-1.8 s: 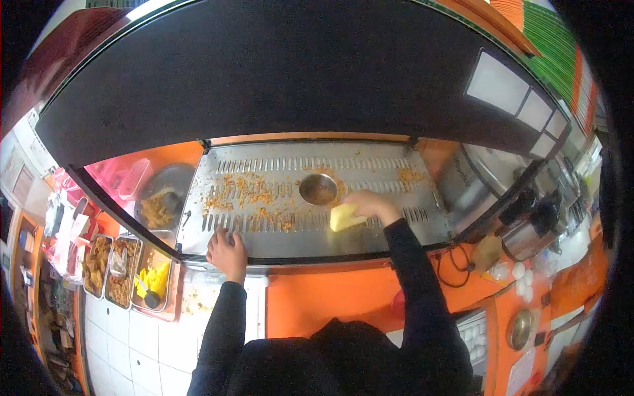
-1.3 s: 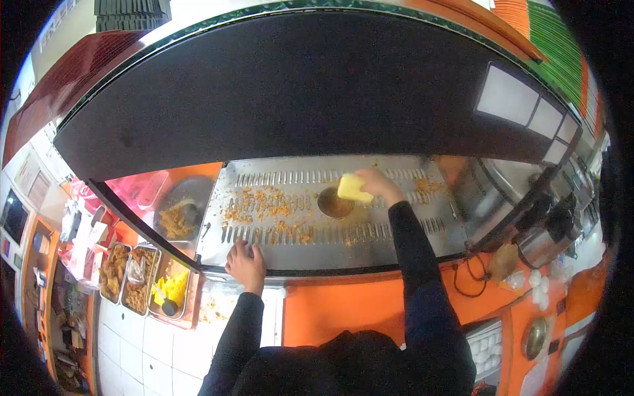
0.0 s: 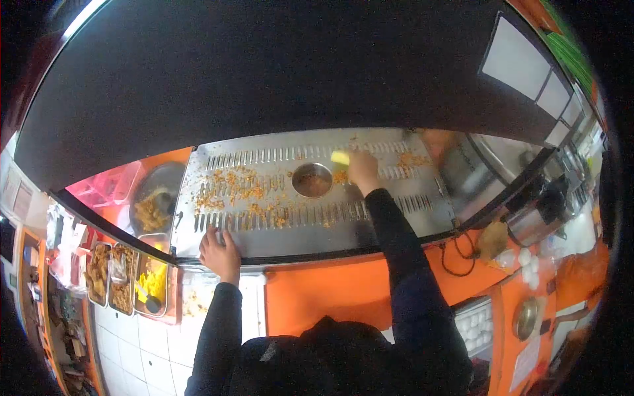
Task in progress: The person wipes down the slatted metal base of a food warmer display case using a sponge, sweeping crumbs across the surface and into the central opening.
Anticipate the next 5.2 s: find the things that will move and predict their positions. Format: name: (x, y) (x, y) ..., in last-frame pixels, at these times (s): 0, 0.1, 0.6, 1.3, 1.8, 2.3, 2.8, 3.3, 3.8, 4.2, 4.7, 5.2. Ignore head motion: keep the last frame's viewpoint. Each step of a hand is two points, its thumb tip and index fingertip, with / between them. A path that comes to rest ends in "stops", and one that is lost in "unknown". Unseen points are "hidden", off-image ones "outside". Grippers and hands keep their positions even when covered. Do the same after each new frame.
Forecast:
yellow sponge: (342, 158) (337, 165) (348, 164) (340, 154) (330, 169) (323, 196) (317, 177) (383, 193) (381, 196) (376, 198) stops
right hand: (351, 162)/(350, 156) (344, 169)/(346, 163) (353, 173)/(355, 165) (340, 167)/(349, 155) (335, 178)/(336, 169) (333, 192)/(327, 187) (328, 182)/(325, 172) (390, 201)/(392, 189) (389, 204)/(392, 194) (383, 203)/(386, 197) (382, 203)/(384, 202) (382, 203)/(383, 202)

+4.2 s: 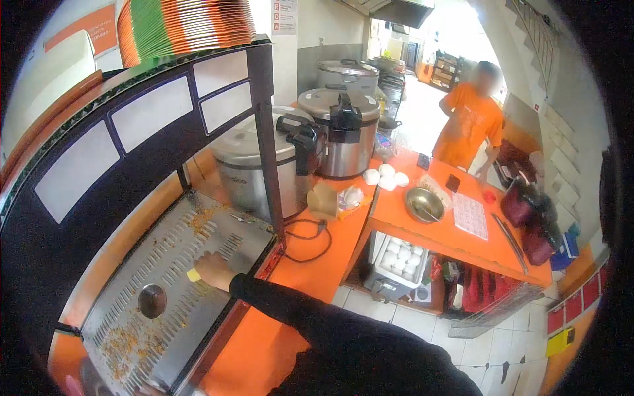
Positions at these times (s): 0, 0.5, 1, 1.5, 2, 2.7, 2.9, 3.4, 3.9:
left hand: (142, 381)/(134, 390) (143, 381)/(134, 387) (143, 381)/(136, 388) outside/(128, 395) (144, 375)/(133, 380) (143, 379)/(131, 378) stops

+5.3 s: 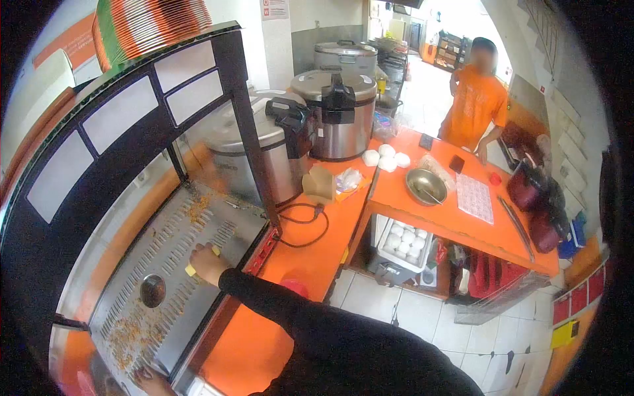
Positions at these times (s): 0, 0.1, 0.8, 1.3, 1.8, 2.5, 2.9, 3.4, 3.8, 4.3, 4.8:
yellow sponge: (193, 268) (194, 268) (193, 269) (194, 268) (193, 268) (183, 209) hidden hidden hidden hidden hidden
right hand: (200, 264)/(202, 261) (199, 263)/(200, 260) (200, 264)/(202, 262) (200, 264)/(200, 261) (201, 265)/(201, 261) (187, 210)/(185, 199) (207, 189)/(209, 186) (203, 197)/(204, 191) (194, 198)/(192, 189) (179, 206)/(177, 202) (189, 209)/(188, 203)

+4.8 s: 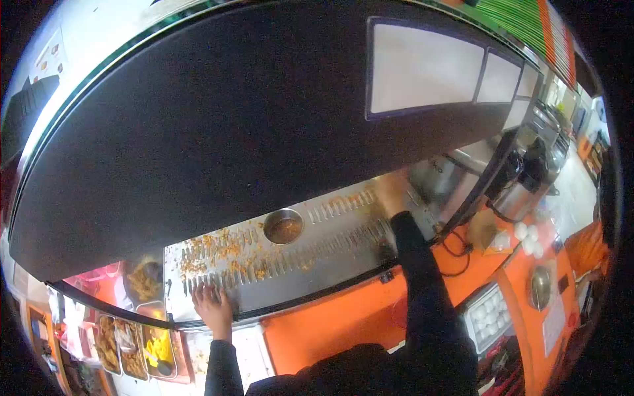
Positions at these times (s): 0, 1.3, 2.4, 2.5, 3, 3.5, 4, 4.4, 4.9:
yellow sponge: hidden (371, 201) hidden hidden (371, 189) (312, 209) (300, 222) (282, 238) (297, 190)
right hand: (377, 177)/(378, 171) (374, 186)/(375, 177) (334, 188)/(332, 183) (310, 197)/(308, 192) (373, 193)/(378, 187) (321, 213)/(319, 202) (304, 228)/(301, 215) (287, 243)/(281, 229) (306, 191)/(305, 184)

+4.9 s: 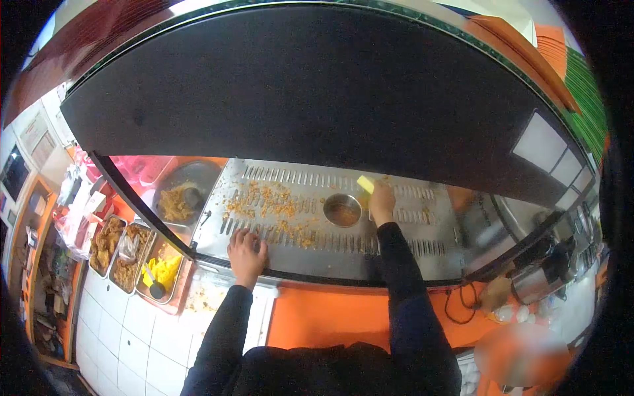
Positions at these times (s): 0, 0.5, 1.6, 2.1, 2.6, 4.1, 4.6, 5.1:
yellow sponge: (367, 185) (358, 191) (372, 184) (378, 217) (387, 214) (397, 271) (428, 376) outside
left hand: (262, 242)/(254, 238) (261, 242)/(255, 239) (261, 243)/(255, 239) (262, 243)/(256, 241) (262, 243)/(256, 241) (265, 237)/(259, 227) (277, 233)/(274, 223) (308, 251)/(307, 237)
right hand: (374, 190)/(376, 183) (368, 196)/(367, 191) (379, 194)/(380, 188) (388, 220)/(384, 211) (387, 225)/(393, 218) (391, 281)/(408, 272) (417, 380)/(428, 381) outside

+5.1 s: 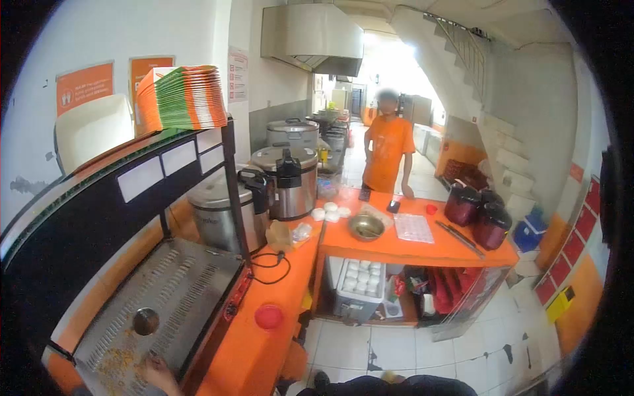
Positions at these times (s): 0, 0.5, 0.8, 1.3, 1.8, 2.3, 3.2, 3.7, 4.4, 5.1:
yellow sponge: (390, 377) (346, 368) (380, 374) (341, 335) (305, 303) (233, 290) (234, 286) (253, 281) (264, 281) (255, 311)
left hand: (160, 360)/(149, 355) (159, 360)/(151, 354) (160, 360)/(152, 355) (161, 359)/(156, 356) (164, 359)/(156, 354) (166, 359)/(155, 351) (162, 359)/(149, 357) (159, 358)/(140, 363) (189, 298)/(191, 299) (229, 285)/(248, 284)
right hand: (378, 373)/(380, 370) (345, 370)/(350, 365) (377, 377)/(383, 373) (339, 338)/(345, 333) (306, 312)/(310, 300) (243, 303)/(242, 281) (244, 293)/(234, 275) (262, 287)/(253, 269) (270, 283)/(260, 272) (264, 312)/(246, 301)

